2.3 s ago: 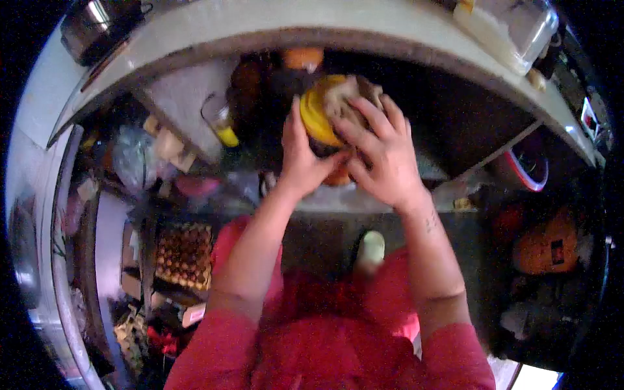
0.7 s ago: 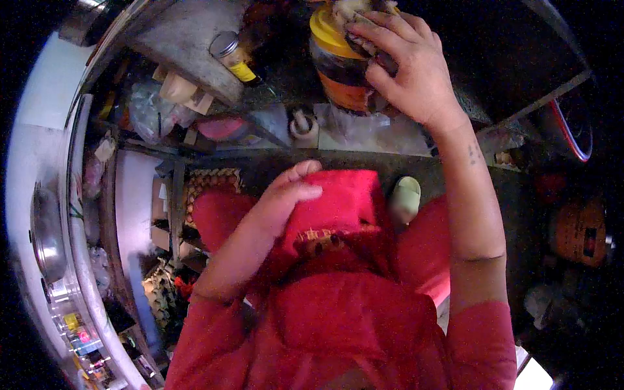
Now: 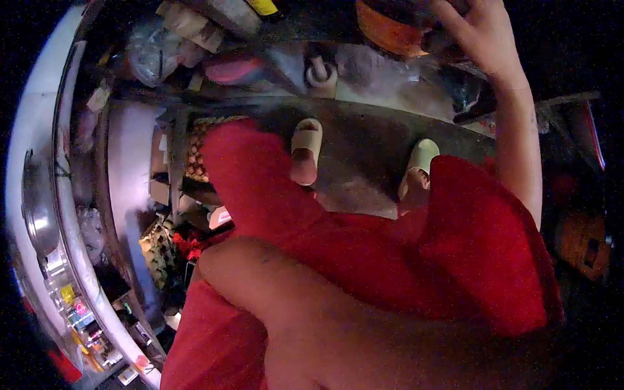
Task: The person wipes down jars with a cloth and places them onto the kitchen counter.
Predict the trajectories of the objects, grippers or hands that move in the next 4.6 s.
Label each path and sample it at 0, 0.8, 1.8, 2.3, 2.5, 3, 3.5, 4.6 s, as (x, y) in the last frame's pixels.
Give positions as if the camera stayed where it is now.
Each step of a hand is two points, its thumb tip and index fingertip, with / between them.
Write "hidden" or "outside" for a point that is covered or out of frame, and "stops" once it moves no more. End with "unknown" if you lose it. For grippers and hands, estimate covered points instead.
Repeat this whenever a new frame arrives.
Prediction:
large jar with yellow lid and orange label: (392, 16) (395, 26) (399, 26) (405, 28) (396, 32) (405, 26) outside outside
beige and red cloth: (444, 31) (444, 43) (446, 43) (440, 49) (427, 49) (438, 43) outside outside
left hand: outside outside (414, 299)/(442, 271) (420, 278)/(449, 246) (416, 278)/(444, 245) (427, 255)/(455, 212) (343, 69)/(321, 21) (408, 10)/outside
right hand: (441, 5)/outside (442, 3)/outside (440, 3)/outside (430, 0)/outside (423, 6)/outside (437, 3)/outside outside outside

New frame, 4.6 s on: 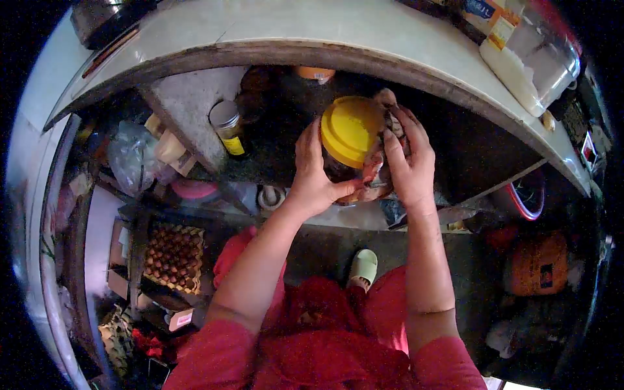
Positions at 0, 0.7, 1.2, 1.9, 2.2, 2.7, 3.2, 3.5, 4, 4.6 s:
large jar with yellow lid and orange label: (349, 146) (363, 135) (361, 147) (369, 143) (375, 142) (367, 139) (379, 138) (385, 136) (371, 144) (347, 137)
beige and red cloth: (383, 151) (350, 138) (399, 162) (406, 159) (410, 158) (400, 156) (413, 159) (418, 162) (402, 175) (382, 155)
left hand: (356, 182)/(318, 118) (348, 146)/(338, 123) (367, 182)/(320, 122) (364, 178)/(323, 117) (373, 173)/(334, 112) (371, 176)/(328, 124) (370, 176)/(332, 127) (371, 153)/(328, 113) (359, 179)/(322, 122) (351, 172)/(306, 126)
right hand: (387, 136)/(395, 111) (345, 173)/(343, 143) (403, 177)/(401, 150) (413, 175)/(409, 149) (419, 169)/(415, 145) (397, 171)/(400, 144) (422, 156)/(426, 134) (430, 149)/(433, 134) (417, 146)/(415, 132) (383, 153)/(399, 124)

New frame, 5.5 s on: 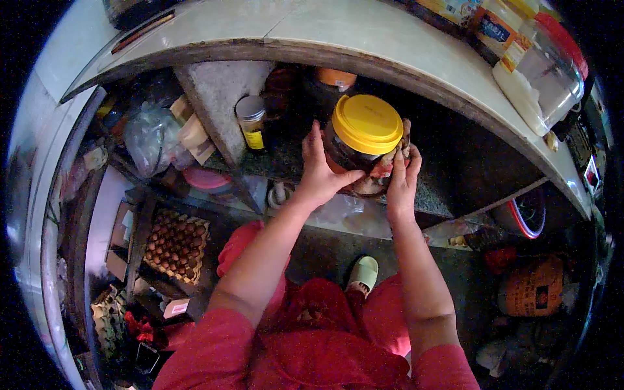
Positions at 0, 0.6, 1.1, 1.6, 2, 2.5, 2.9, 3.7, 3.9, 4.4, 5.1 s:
large jar with yellow lid and orange label: (362, 139) (361, 138) (366, 146) (364, 142) (366, 148) (366, 149) (364, 146) (378, 146) (376, 145) (371, 143) (367, 147)
beige and red cloth: (388, 164) (392, 158) (398, 177) (400, 156) (398, 176) (403, 168) (393, 176) (418, 164) (412, 171) (410, 169) (394, 183)
left hand: (357, 175)/(316, 123) (358, 176)/(322, 126) (364, 179)/(331, 132) (361, 177)/(323, 129) (357, 182)/(325, 127) (358, 186)/(319, 124) (361, 184)/(327, 128) (360, 194)/(330, 132) (362, 190)/(335, 134) (366, 181)/(332, 131) (359, 186)/(327, 127)
right hand: (397, 155)/(408, 144) (376, 170)/(414, 137) (403, 166)/(399, 156) (394, 161)/(419, 131) (407, 162)/(400, 153) (409, 157)/(409, 142) (406, 166)/(402, 151) (423, 160)/(423, 142) (416, 164)/(412, 152) (417, 162)/(415, 146) (397, 172)/(391, 162)

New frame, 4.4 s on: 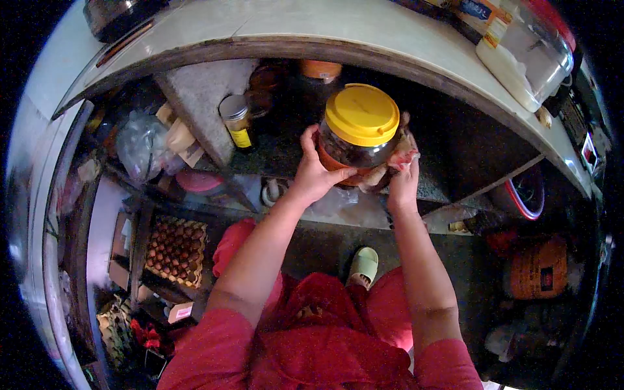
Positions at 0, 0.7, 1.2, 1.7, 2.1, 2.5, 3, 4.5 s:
beige and red cloth: (399, 156) (386, 172) (389, 155) (395, 163) (387, 156) (376, 173) (389, 148) (377, 159)
left hand: (354, 172)/(317, 124) (348, 177)/(312, 120) (353, 172)/(312, 123) (348, 182)/(313, 126) (352, 173)/(311, 127) (354, 170)/(305, 120) (350, 176)/(309, 120) (347, 167)/(334, 109)
right hand: (405, 149)/(403, 133) (388, 161)/(381, 151) (384, 151)/(406, 126) (401, 145)/(390, 142) (394, 154)/(398, 132) (382, 162)/(381, 153) (387, 144)/(406, 116) (382, 154)/(389, 136)

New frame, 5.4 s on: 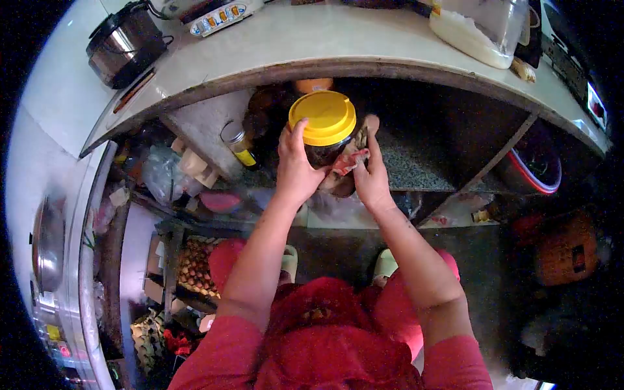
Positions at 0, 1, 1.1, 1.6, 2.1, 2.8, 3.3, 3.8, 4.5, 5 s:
large jar with yellow lid and orange label: (324, 134) (323, 136) (323, 136) (325, 135) (325, 135) (318, 132) (315, 131) (309, 137) stops
beige and red cloth: (352, 156) (355, 140) (355, 139) (353, 152) (349, 160) (344, 166) (342, 143) (337, 150) (344, 153) (358, 136)
left hand: (328, 165)/(300, 120) (324, 174)/(310, 124) (322, 173)/(312, 124) (322, 164)/(310, 121) (325, 154)/(318, 118) (322, 136)/(305, 121) (322, 136)/(305, 130) (355, 278)/(348, 262) outside (318, 180)/(330, 178)
right hand: (354, 158)/(372, 130) (352, 156)/(370, 118) (351, 154)/(369, 118) (348, 159)/(373, 124) (352, 160)/(365, 135) (342, 170)/(363, 141) (333, 171)/(336, 140) (332, 185)/(329, 162) (345, 166)/(345, 145) (353, 158)/(355, 133)

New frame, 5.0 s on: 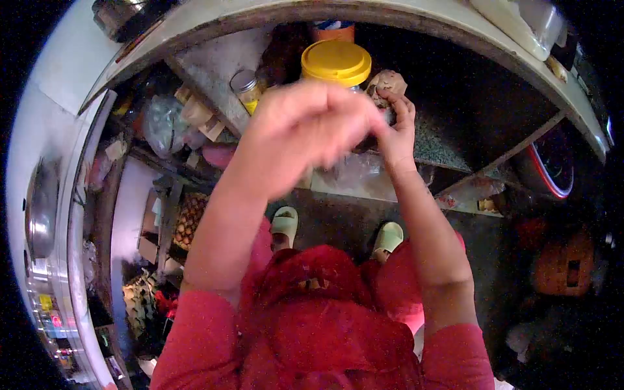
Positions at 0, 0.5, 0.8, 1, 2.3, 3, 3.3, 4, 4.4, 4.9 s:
beige and red cloth: (384, 96) (369, 95) (362, 120) (371, 82) (356, 119) (363, 90) (365, 108) (333, 115) (368, 100) (374, 93)
left hand: (359, 118)/(370, 121) (372, 54)/(353, 41) (375, 56)/(354, 42) (371, 57)/(350, 40) (365, 50)/(350, 42) (351, 49)/(346, 46) (341, 53)/(326, 46) (338, 48)/(321, 46) (336, 51)/(324, 42) (345, 58)/(325, 47)
right hand: (375, 118)/(381, 92) (367, 118)/(380, 83) (365, 119)/(382, 91) (364, 103)/(380, 70) (338, 135)/(365, 110) (353, 114)/(371, 79) (367, 108)/(383, 81) (327, 146)/(313, 122) (338, 120)/(386, 84) (356, 116)/(383, 78)

